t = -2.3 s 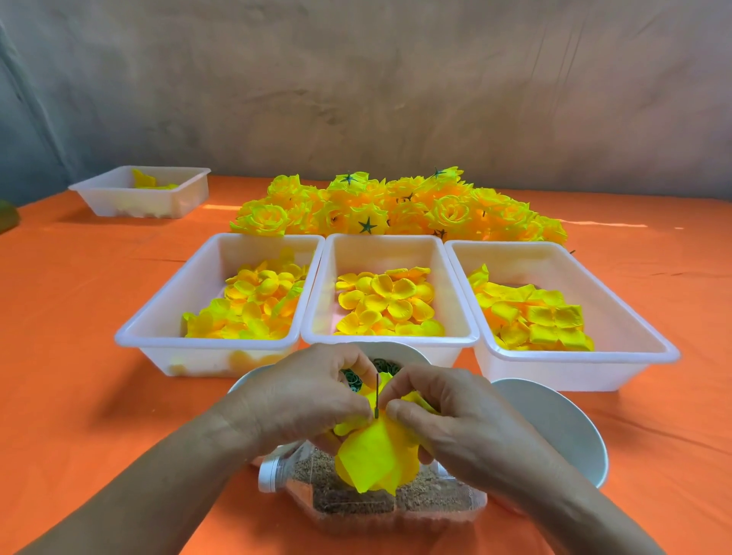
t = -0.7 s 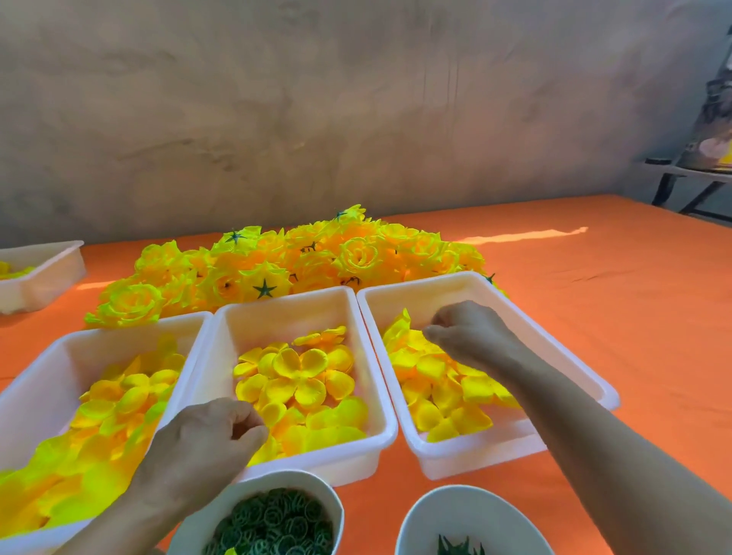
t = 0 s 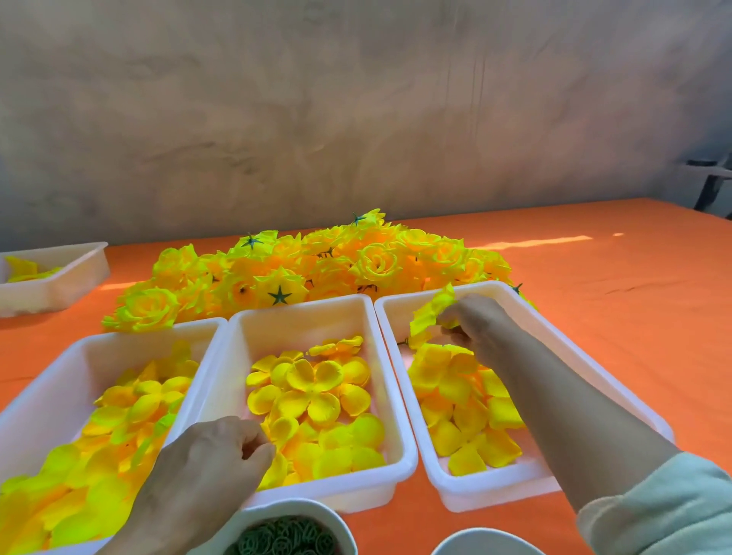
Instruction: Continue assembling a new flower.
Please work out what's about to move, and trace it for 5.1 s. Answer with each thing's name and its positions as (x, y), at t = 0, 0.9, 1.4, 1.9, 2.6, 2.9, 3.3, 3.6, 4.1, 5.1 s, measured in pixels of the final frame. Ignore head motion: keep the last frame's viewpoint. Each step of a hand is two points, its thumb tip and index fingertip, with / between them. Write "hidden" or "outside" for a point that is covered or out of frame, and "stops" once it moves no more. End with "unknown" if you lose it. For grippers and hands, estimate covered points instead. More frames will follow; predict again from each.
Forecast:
yellow four-petal fabric layer: (431, 315) (324, 425) outside outside outside outside outside outside outside outside
left hand: (273, 438)/(273, 439) (174, 357)/(210, 370) unknown
right hand: (439, 323)/(442, 314) (340, 414)/(332, 415) outside unknown

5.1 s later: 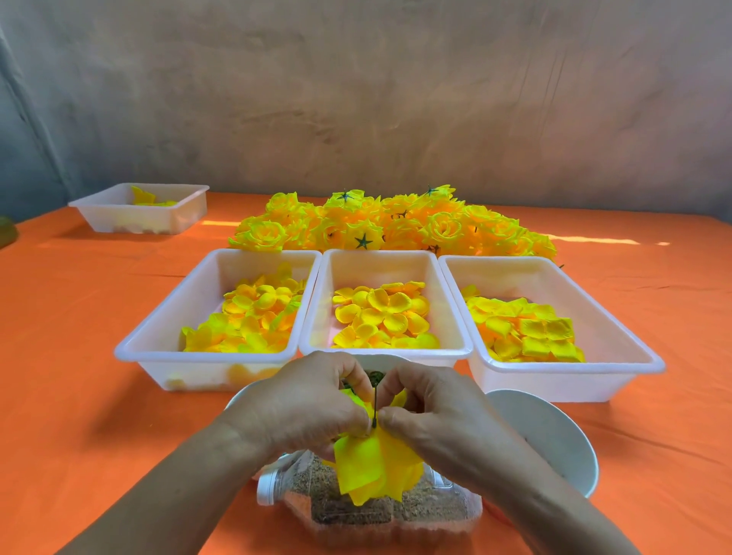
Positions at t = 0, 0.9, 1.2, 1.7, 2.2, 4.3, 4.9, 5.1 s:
yellow fabric rose: (379, 461) (381, 454) (382, 456) (380, 458) (379, 456) (392, 475) (389, 489) (397, 473)
left hand: (365, 427)/(374, 401) (364, 430)/(371, 406) (365, 431)/(370, 406) (373, 424)/(383, 390) (372, 430)/(394, 406) (420, 448)/(403, 421) (416, 455)/(393, 426) (419, 452)/(399, 418)
right hand: (380, 412)/(369, 404) (420, 418)/(419, 397) (418, 438)/(412, 402) (419, 432)/(412, 402) (425, 397)/(422, 387) (491, 440)/(495, 439) (494, 446)/(488, 445) (495, 440)/(494, 444)

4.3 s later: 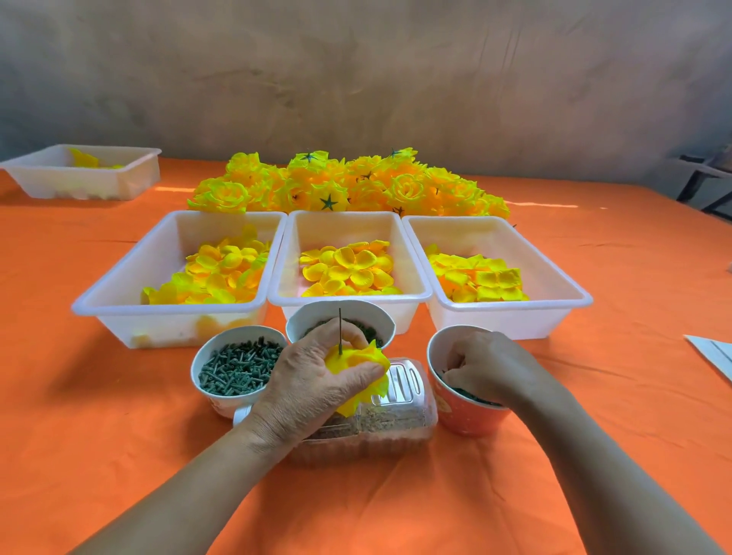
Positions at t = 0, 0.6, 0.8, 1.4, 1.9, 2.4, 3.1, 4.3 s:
green star-shaped plastic calyx: hidden hidden hidden (460, 340) (338, 293) (326, 313) (329, 320) (332, 349)
left hand: (383, 371)/(367, 349) (378, 370)/(358, 351) (381, 366)/(363, 344) (379, 369)/(362, 345) (379, 365)/(360, 345) (377, 362)/(360, 343) (381, 359)/(370, 332) (372, 367)/(346, 338)
right hand: (446, 367)/(450, 368) (449, 373)/(444, 374) (450, 369)/(450, 373) (468, 334)/(473, 334) (341, 302)/(336, 292) (335, 313)/(315, 308) (337, 325)/(338, 287) (330, 344)/(323, 340)

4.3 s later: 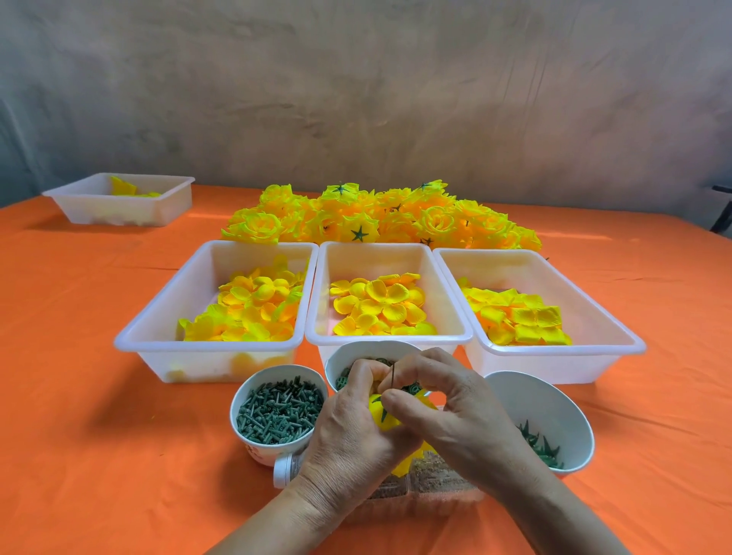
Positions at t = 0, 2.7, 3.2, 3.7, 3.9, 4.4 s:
green star-shaped plastic calyx: (384, 402) hidden (393, 414) stops

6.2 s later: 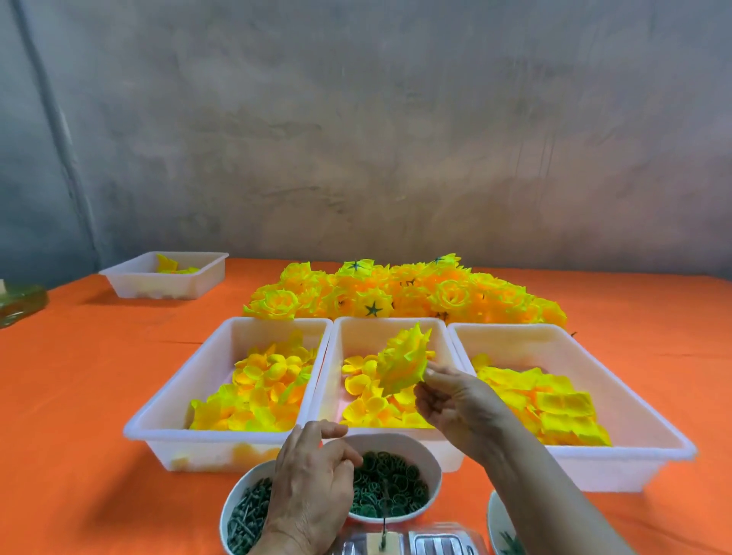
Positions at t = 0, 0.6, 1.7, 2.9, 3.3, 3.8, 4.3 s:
yellow fabric rose: (404, 359) (412, 365) (417, 345) (405, 357) (415, 346) (418, 351) (414, 354)
left hand: (346, 456)/(364, 459) (351, 449)/(367, 448) (376, 353)/(381, 351) (383, 354)/(377, 358) (375, 346)/(377, 352) (370, 347)/(381, 357) (385, 346)/(382, 364)
right hand: (417, 375)/(412, 368) (419, 377)/(404, 360) (411, 366)/(409, 351) (403, 376)/(405, 372) (412, 368)/(418, 363) (408, 375)/(413, 363) (415, 376)/(408, 356)

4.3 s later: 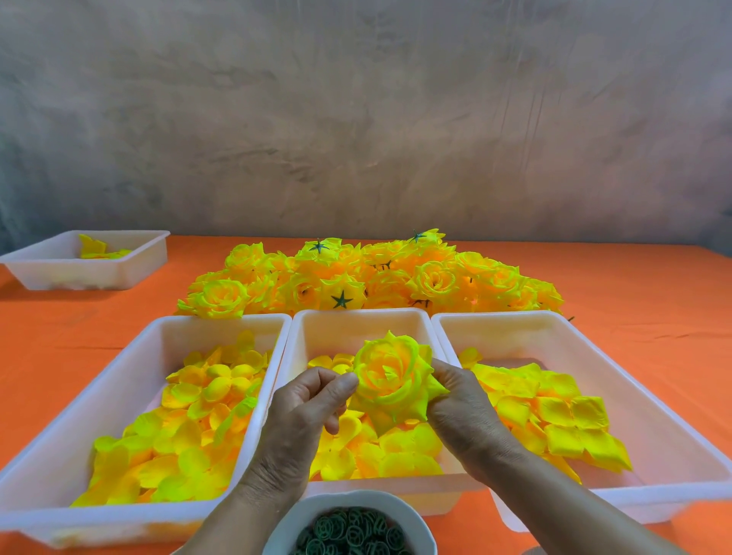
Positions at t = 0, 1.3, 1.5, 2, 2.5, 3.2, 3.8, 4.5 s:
yellow fabric rose: (393, 379) (383, 386) (387, 381) (386, 388) (388, 383) (388, 389) (365, 375) (381, 330)
left hand: (352, 378)/(350, 396) (351, 389)/(335, 369) (328, 375)/(323, 369) (352, 386)/(337, 382) (356, 392)/(347, 400) (358, 389)/(356, 368) (337, 379)/(328, 361) (342, 387)/(326, 362)
right hand: (395, 404)/(386, 379) (380, 405)/(380, 400) (394, 404)/(386, 401) (392, 409)/(385, 400) (389, 401)/(392, 397) (386, 408)/(384, 386) (411, 340)/(394, 368) (394, 321)/(397, 325)

